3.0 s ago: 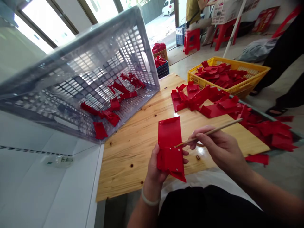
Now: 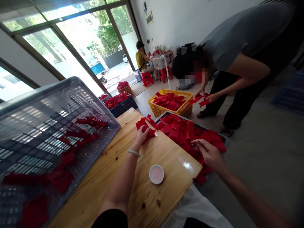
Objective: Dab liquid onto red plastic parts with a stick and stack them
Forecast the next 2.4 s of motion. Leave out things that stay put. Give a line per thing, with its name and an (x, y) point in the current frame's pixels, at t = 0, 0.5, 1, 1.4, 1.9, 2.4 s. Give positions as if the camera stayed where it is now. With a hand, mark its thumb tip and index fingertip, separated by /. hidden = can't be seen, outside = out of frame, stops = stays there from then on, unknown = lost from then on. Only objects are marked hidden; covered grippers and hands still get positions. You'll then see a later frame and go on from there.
thin wooden stick: (196, 145) hidden hidden hidden hidden (128, 110)
grey plastic-lined crate: (50, 149) (50, 149) (50, 149) (50, 149) (50, 149) (19, 168)
bunch of red plastic parts: (147, 127) (154, 130) (183, 132) hidden hidden hidden
left hand: (151, 128)/(148, 126) (158, 128)/(155, 126) (187, 125)/(185, 124) (190, 131)/(188, 128) (116, 148)/(118, 143) outside
right hand: (196, 143)/(191, 144) (157, 131)/(158, 128) (184, 131)/(186, 130) (189, 144)/(191, 142) (192, 141)/(193, 141) (125, 108)/(125, 106)

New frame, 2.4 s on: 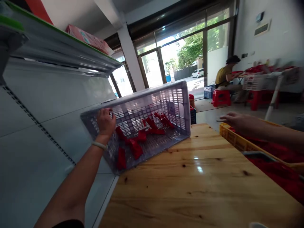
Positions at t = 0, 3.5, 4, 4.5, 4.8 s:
thin wooden stick: (224, 120) (141, 103) (141, 103) (144, 102) (145, 101)
grey plastic-lined crate: (142, 125) (137, 120) (136, 120) (129, 125) (124, 126)
heap of loose red plastic parts: (141, 136) hidden hidden (158, 148) (154, 155)
right hand: (221, 117)/(222, 116) (148, 101)/(143, 101) stops

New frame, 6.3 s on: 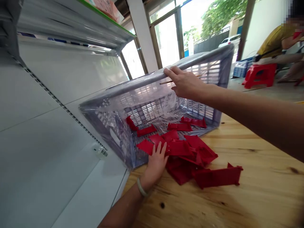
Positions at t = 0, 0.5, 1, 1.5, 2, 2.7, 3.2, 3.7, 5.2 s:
thin wooden stick: (178, 80) (183, 77) (174, 79) (207, 84) outside outside outside outside hidden
grey plastic-lined crate: (157, 106) (163, 104) (148, 106) (152, 109) (161, 108) stops
red plastic part: (219, 177) (219, 177) (219, 177) (219, 177) (235, 176) (223, 178) (229, 187) (246, 208) outside
heap of loose red plastic parts: (178, 149) (172, 151) (172, 151) (174, 155) (176, 152) stops
right hand: (173, 87)/(164, 71) (176, 84)/(165, 72) (175, 84)/(164, 71) (198, 92)/(186, 83) outside outside outside outside outside

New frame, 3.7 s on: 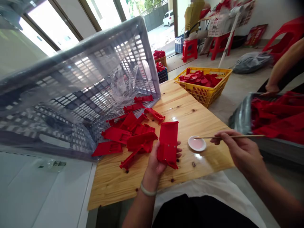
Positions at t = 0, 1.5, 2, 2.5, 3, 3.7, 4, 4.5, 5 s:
thin wooden stick: (229, 137) (217, 143) (238, 135) (248, 136) (228, 141) (223, 143) (222, 146) (228, 141) (214, 149)
red plastic part: (168, 144) (173, 148) (177, 129) (186, 109) stops
red plastic part: (154, 115) (154, 115) (154, 115) (154, 115) (165, 123) (162, 130) (163, 131) (160, 142) (166, 158)
left hand: (159, 139)/(175, 140) (162, 143)/(177, 142) (171, 122)/(177, 122) (170, 109)/(169, 106) (158, 118)/(160, 112) (177, 135)/(167, 123) (170, 139)/(163, 127) (153, 134)/(166, 134) (159, 154)/(173, 150)
right hand: (219, 135)/(214, 136) (204, 142)/(196, 144) (221, 132)/(214, 129) (241, 133)/(234, 133) (218, 140)/(216, 143) (215, 141)/(212, 142) (214, 144)/(211, 144) (217, 140)/(214, 138) (205, 149)/(198, 148)

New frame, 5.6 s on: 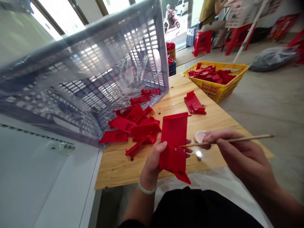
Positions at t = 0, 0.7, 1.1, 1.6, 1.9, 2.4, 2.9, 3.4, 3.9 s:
thin wooden stick: (227, 141) (228, 140) (234, 133) (231, 134) (230, 134) (229, 134) (229, 137) (235, 130) (231, 136)
red plastic part: (174, 146) (177, 143) (179, 139) (182, 106) stops
red plastic part: (145, 130) (145, 130) (145, 130) (145, 130) (142, 125) (137, 114) (175, 135) (170, 136) (177, 143)
left hand: (168, 140)/(183, 139) (174, 143)/(177, 130) (179, 136)/(180, 125) (190, 93)/(187, 93) (165, 118)/(165, 112) (128, 113)/(131, 107) (176, 143)/(170, 128) (161, 127)/(177, 129) (167, 131)/(187, 134)
right hand: (218, 139)/(210, 138) (210, 142)/(200, 142) (216, 134)/(209, 133) unknown

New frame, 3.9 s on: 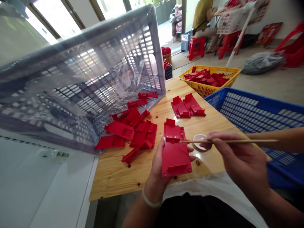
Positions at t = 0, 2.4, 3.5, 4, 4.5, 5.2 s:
thin wooden stick: (229, 141) (256, 111) hidden (221, 137) (255, 132) (226, 139)
red plastic part: (175, 149) (180, 104) hidden hidden hidden hidden
red plastic part: (132, 154) (132, 154) (139, 146) (148, 144) (176, 145) (181, 150)
left hand: (165, 137)/(185, 139) (178, 95)/(180, 98) (144, 159)/(138, 158) (141, 143)/(149, 139) (165, 138)/(185, 141) (169, 142)/(187, 140)
right hand: (214, 139)/(211, 137) (258, 107)/(249, 110) unknown

